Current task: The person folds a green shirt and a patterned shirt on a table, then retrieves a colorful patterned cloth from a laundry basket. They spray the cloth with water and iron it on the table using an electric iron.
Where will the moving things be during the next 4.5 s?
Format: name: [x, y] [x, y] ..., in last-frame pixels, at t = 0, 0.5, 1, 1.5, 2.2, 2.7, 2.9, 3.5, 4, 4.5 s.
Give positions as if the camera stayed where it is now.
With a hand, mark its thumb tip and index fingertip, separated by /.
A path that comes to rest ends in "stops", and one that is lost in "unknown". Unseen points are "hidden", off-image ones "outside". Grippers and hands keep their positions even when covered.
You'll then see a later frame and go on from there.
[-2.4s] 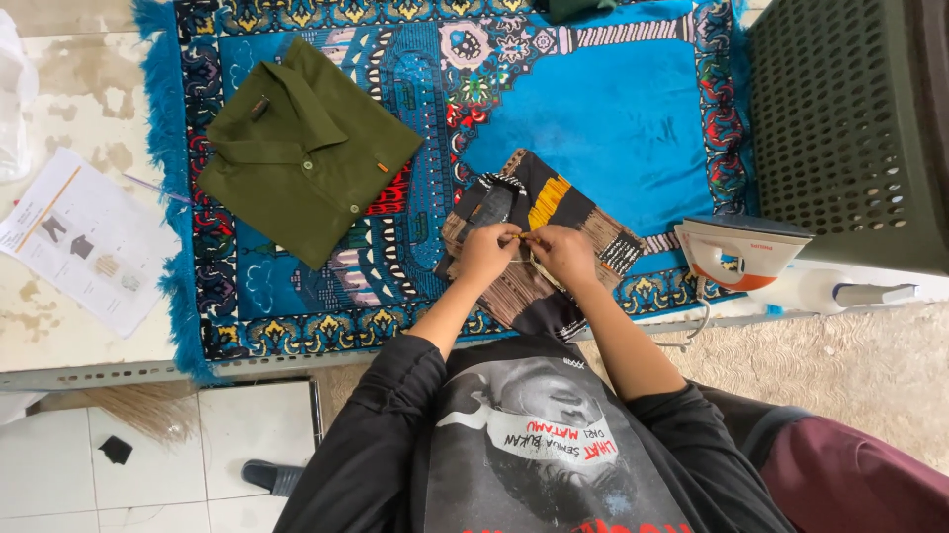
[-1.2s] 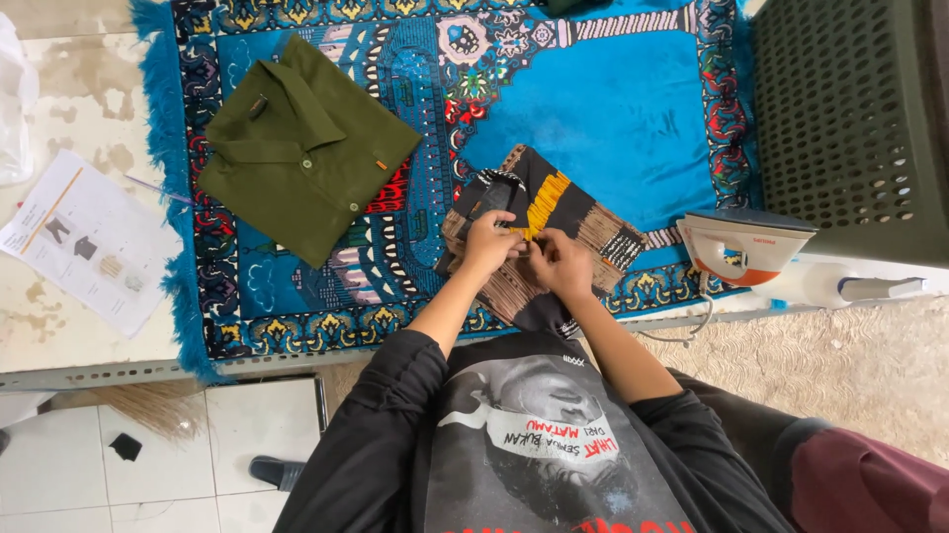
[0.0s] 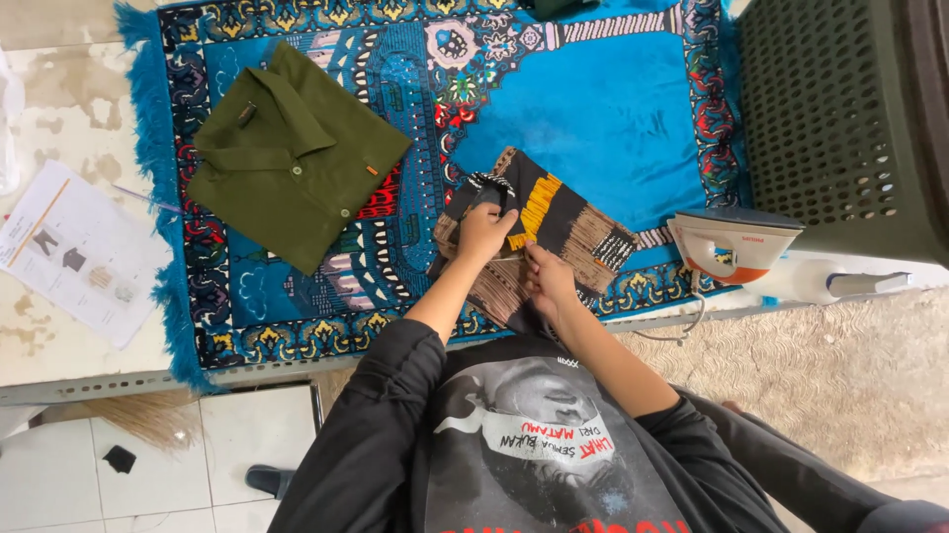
left hand: [517, 208]/[498, 208] [512, 205]/[507, 214] [509, 251]/[512, 234] [519, 249]/[509, 243] [512, 238]/[512, 244] [512, 253]/[511, 251] [499, 241]/[496, 245] [452, 278]/[436, 273] [438, 274]/[413, 272] [465, 282]/[441, 286]
right hand: [524, 238]/[534, 257] [527, 238]/[532, 255] [523, 240]/[526, 252] [523, 241]/[523, 251] [525, 242]/[522, 251] [525, 244]/[524, 253] [538, 244]/[532, 253] [580, 296]/[599, 296] [590, 296]/[596, 296] [563, 316]/[611, 295]

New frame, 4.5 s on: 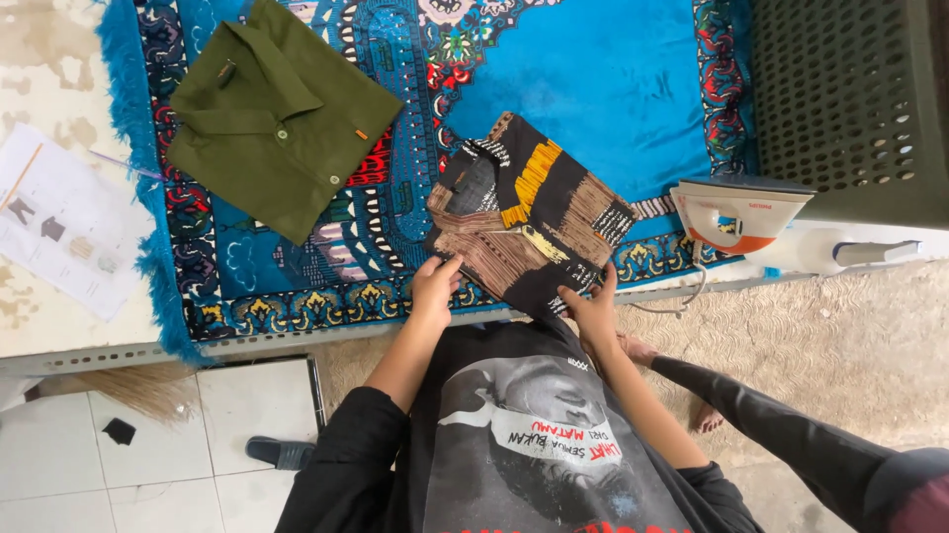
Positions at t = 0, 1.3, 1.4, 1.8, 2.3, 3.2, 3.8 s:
brown and black patterned shirt: [529, 216] [530, 221] [529, 220] [529, 234] [480, 262] [16, 290] [76, 269]
left hand: [461, 255]/[437, 260] [451, 216]/[427, 218] [461, 209]/[447, 216] [474, 226]/[465, 218] [413, 270]/[415, 252] outside [73, 337]/[83, 348]
right hand: [562, 289]/[611, 268] [578, 268]/[586, 273] [580, 266]/[585, 253] [593, 262]/[586, 252] [557, 282]/[554, 251] [115, 261]/[91, 218] [173, 304]/[204, 309]

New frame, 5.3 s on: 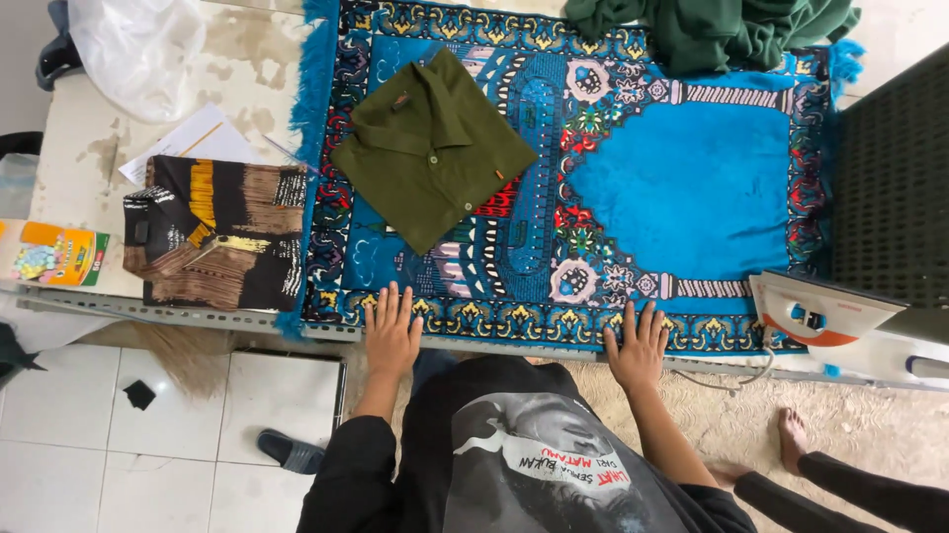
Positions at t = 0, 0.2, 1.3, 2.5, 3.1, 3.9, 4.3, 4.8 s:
olive green collared shirt: [432, 150] [432, 150] [428, 147] [494, 274] [434, 269] [193, 219] [192, 220] [186, 210]
left hand: [421, 317]/[411, 287] [421, 311]/[409, 285] [433, 214]/[419, 226] [420, 274]/[439, 268] [361, 285]/[380, 271] [130, 272]/[168, 274] [149, 275]/[160, 288] [267, 276]/[241, 243]
right hand: [606, 330]/[630, 304] [605, 331]/[631, 303] [457, 176]/[489, 202] [535, 297]/[529, 305] [485, 287]/[487, 267] [261, 219]/[302, 199] [265, 225]/[292, 192] [335, 272]/[344, 232]

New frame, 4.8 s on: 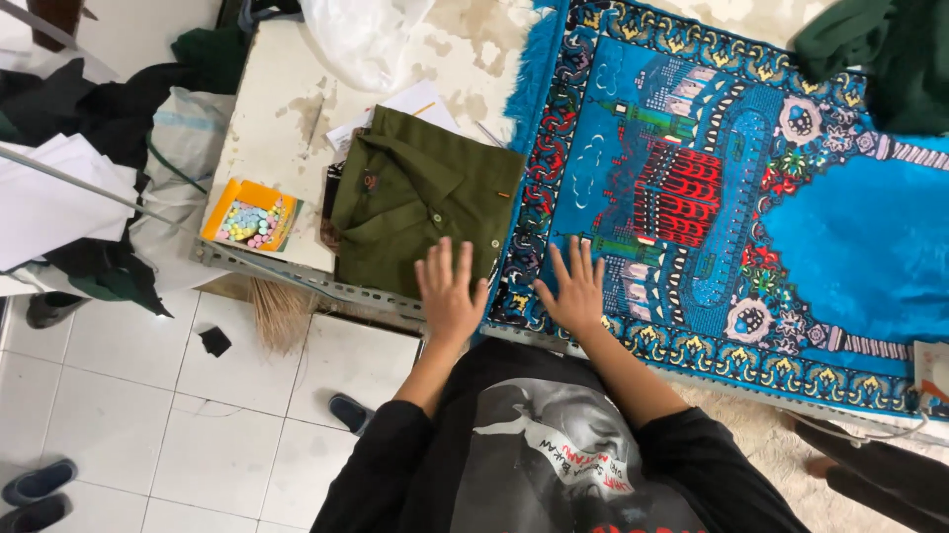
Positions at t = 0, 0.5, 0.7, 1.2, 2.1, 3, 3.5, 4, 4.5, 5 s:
left hand: [481, 278]/[467, 242] [513, 259]/[510, 224] [496, 243]/[501, 215] [520, 247]/[496, 232] [575, 288]/[579, 257] [629, 327]/[628, 293] [621, 328]/[619, 294] [639, 313]/[621, 299] [677, 328]/[655, 312] [762, 322]/[742, 299]
right hand: [534, 280]/[551, 242] [582, 304]/[592, 272] [584, 307]/[594, 273] [571, 307]/[582, 272] [692, 331]/[730, 313] [722, 402]/[747, 368] [751, 401]/[728, 368] outside outside outside

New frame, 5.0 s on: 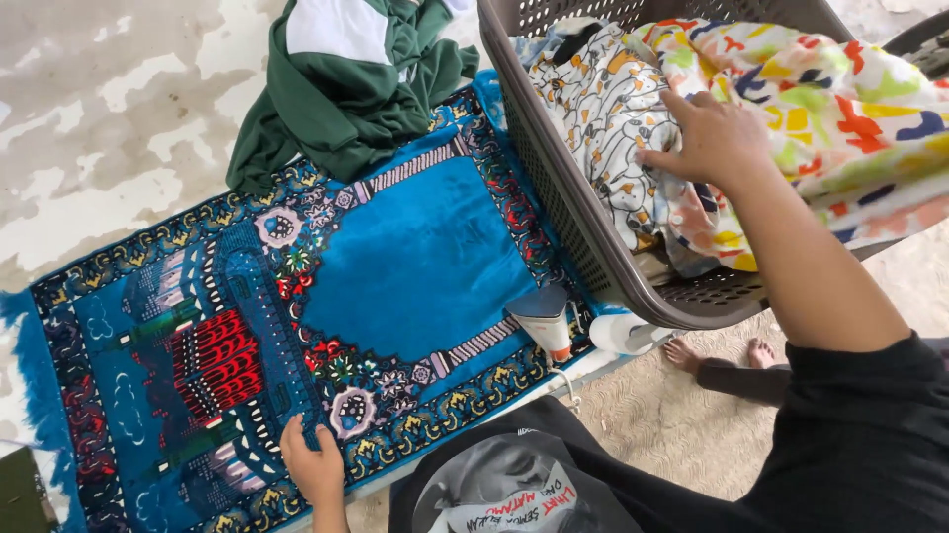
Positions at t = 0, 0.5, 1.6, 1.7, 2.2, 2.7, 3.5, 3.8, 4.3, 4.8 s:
colorful patterned cloth: [801, 133] [742, 88] [588, 111] [518, 120] [365, 296] [327, 354] [338, 350] [344, 335] outside outside
left hand: [318, 427]/[299, 415] [341, 412]/[326, 396] [353, 372]/[344, 342] [348, 386]/[297, 338] [220, 484]/[228, 470] outside/[169, 506] [185, 509]/[189, 514] [252, 527]/[264, 505] outside outside
right hand: [632, 156]/[662, 96] [797, 61]/[832, 74] [371, 252]/[384, 210] [299, 271]/[305, 229] [154, 473]/[151, 442] [326, 457]/[308, 430] [357, 471]/[366, 403] [396, 376]/[403, 359] [252, 495]/[256, 486] [289, 528]/[313, 531]

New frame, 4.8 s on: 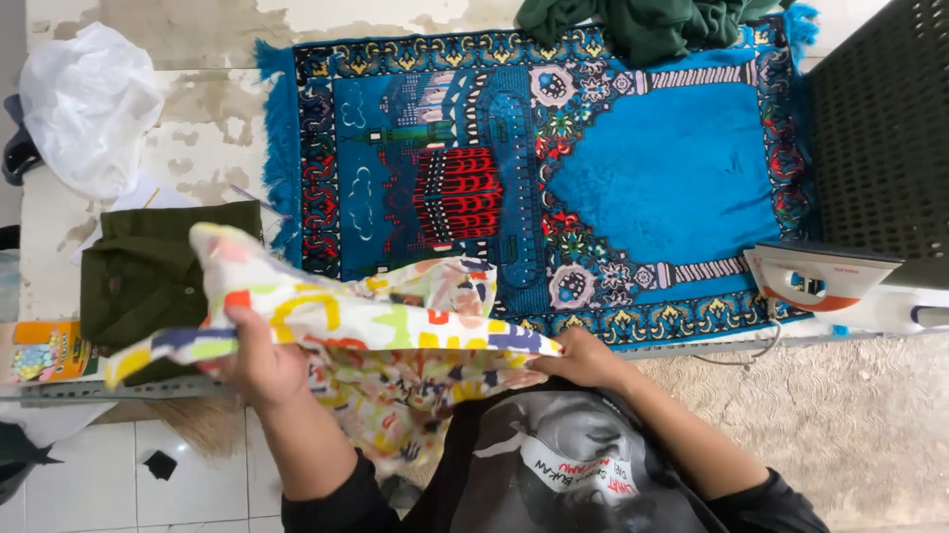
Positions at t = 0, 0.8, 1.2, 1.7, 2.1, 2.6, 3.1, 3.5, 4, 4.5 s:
colorful patterned cloth: [378, 341] [495, 294] [511, 287] [518, 260] [514, 265] [526, 272] [497, 264] [489, 263] [486, 261] [491, 269]
left hand: [229, 279]/[215, 273] [534, 217]/[526, 200] [526, 148]/[501, 131] [496, 64]/[506, 64] [556, 66]/[555, 84] [577, 104]/[568, 81] [620, 169]/[614, 137] [599, 126]/[581, 93] [608, 125]/[591, 91] [606, 124]/[591, 96]
right hand: [531, 367]/[558, 377] [653, 330]/[651, 334] [665, 323]/[664, 325] [667, 276]/[666, 277] [668, 308]/[659, 311] [672, 315]/[685, 314] [639, 284]/[636, 248] [657, 320]/[646, 291] [661, 339]/[649, 307] [696, 373]/[690, 353]

